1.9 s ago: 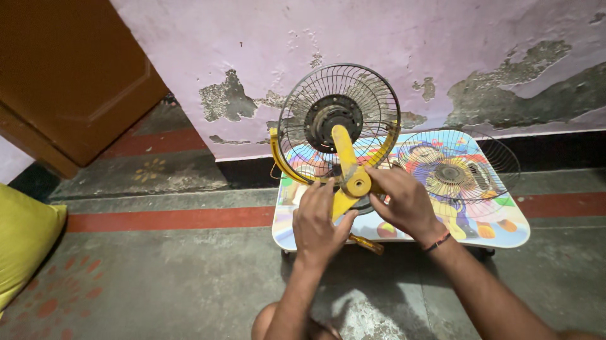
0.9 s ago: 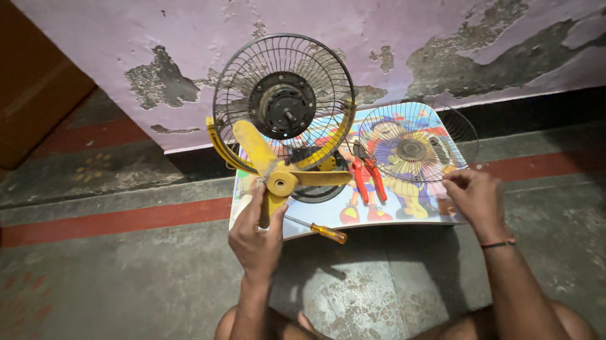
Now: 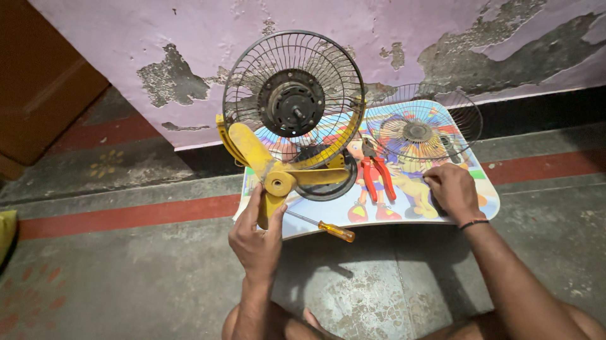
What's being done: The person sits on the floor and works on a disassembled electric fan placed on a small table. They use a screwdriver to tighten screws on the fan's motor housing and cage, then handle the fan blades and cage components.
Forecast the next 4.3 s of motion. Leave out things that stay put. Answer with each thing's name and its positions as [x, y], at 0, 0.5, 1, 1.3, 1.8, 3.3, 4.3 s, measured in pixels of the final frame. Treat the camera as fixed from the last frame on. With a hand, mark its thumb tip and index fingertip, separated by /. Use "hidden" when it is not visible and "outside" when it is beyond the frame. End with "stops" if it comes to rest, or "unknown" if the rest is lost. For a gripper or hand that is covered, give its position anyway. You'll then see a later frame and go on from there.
yellow three-blade fan propeller: [277, 182] [298, 162] [307, 155] [314, 176] [318, 196] [323, 227] [342, 163]
small metal screw: hidden [401, 146] [370, 139] [350, 170] [335, 191] hidden hidden
left hand: [283, 205]/[258, 183] [295, 185]/[273, 158] [306, 184]/[284, 151] [308, 202]/[307, 177] [310, 219]/[320, 203] [315, 236]/[324, 222] [341, 173]/[339, 169]
right hand: [426, 179]/[428, 174] [411, 155]/[407, 147] [383, 144]/[378, 137] [360, 175]/[355, 168] [344, 197]/[341, 187] [339, 225]/[332, 216] [357, 153]/[354, 147]

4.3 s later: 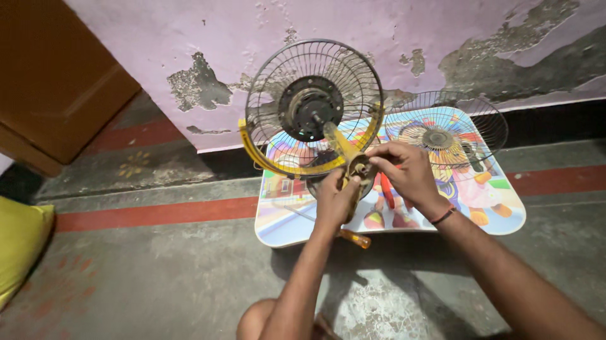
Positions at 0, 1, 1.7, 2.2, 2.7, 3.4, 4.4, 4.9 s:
yellow three-blade fan propeller: [359, 169] [388, 177] stops
left hand: [357, 179]/[355, 175] [377, 174]/[375, 167] stops
right hand: [374, 160]/[371, 154] [398, 183]/[400, 176] [397, 181]/[398, 175] [397, 178]/[399, 174] [397, 179]/[398, 174] [400, 178]/[401, 173] [397, 178]/[398, 173] [394, 180]/[395, 175]

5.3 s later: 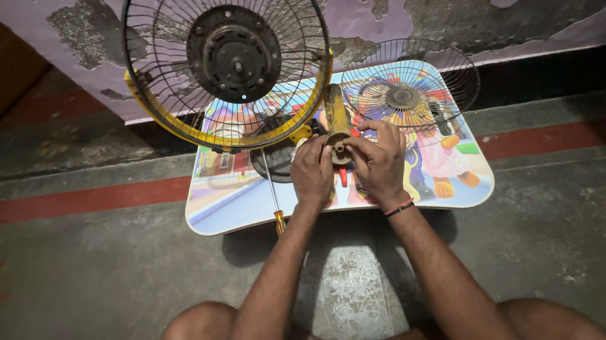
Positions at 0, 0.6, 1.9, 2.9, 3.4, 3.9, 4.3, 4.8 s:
yellow three-blade fan propeller: [339, 147] [338, 149] [340, 155] [342, 156] stops
right hand: [349, 148]/[348, 142] [345, 153]/[342, 140] [350, 160]/[348, 152] [348, 164]/[346, 152] [351, 165]/[356, 155] stops

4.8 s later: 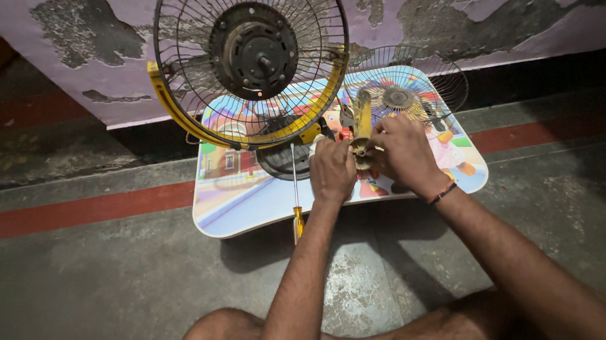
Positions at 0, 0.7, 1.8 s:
right hand: [366, 161]/[371, 150] [376, 159]/[379, 152] [376, 164]/[383, 159]

